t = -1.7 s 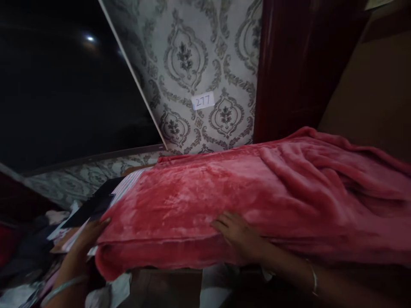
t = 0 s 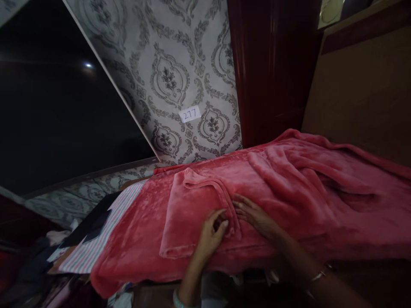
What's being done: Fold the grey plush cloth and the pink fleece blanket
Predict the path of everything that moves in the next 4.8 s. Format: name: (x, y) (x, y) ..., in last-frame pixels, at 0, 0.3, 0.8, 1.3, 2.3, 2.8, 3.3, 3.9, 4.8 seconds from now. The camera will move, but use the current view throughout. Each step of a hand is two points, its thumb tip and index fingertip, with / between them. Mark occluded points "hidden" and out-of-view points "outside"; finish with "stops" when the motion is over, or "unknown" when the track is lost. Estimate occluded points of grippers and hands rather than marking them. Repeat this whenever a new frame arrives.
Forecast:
left hand: (226, 221)/(227, 210) (218, 231)/(213, 215) (216, 243)/(224, 219) (216, 246)/(223, 222) (225, 246)/(236, 225) (228, 248)/(240, 225) (192, 186)/(196, 182) (186, 174)/(186, 176) unknown
right hand: (238, 205)/(233, 196) (224, 218)/(226, 194) (230, 219)/(222, 202) (201, 203)/(197, 199) (225, 174)/(220, 164) (226, 171)/(225, 162) (228, 169)/(229, 172) (229, 171)/(229, 173) (226, 166)/(226, 169)

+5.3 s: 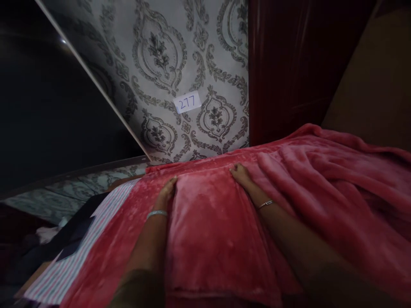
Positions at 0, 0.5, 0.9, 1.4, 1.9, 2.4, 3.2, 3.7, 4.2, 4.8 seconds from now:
pink fleece blanket: (263, 218) (263, 215) (258, 209) (238, 213) (226, 210) (231, 210) (226, 210) (216, 199) (214, 218) (221, 211)
right hand: (231, 169)/(231, 169) (217, 176)/(212, 164) (212, 183)/(207, 175) (188, 162)/(186, 159) (156, 191)/(154, 183) (176, 188)/(176, 176) (176, 206)/(173, 197) (177, 225)/(172, 208) (340, 235)/(332, 232) (396, 227)/(390, 202)

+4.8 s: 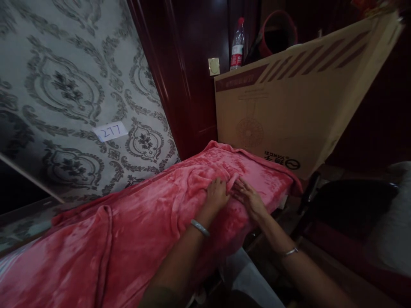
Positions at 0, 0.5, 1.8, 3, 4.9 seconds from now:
pink fleece blanket: (157, 227) (145, 225) (146, 220) (154, 217) (158, 220)
left hand: (228, 193)/(228, 185) (165, 179)/(168, 180) (164, 186)/(164, 187) (211, 155)/(216, 152) (200, 243)/(200, 224)
right hand: (240, 190)/(240, 179) (235, 188)/(233, 180) (217, 173)/(214, 176) (248, 169)/(248, 172) (257, 181)/(263, 180)

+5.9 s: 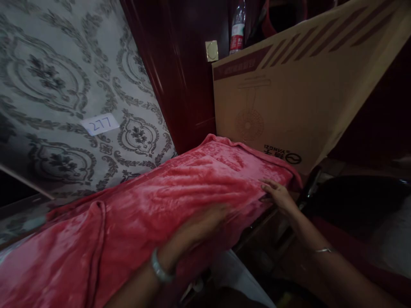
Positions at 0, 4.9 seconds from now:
pink fleece blanket: (151, 214) (180, 202)
left hand: (218, 214)/(233, 207) (197, 155)/(195, 160)
right hand: (259, 186)/(258, 180) (250, 173)/(251, 182)

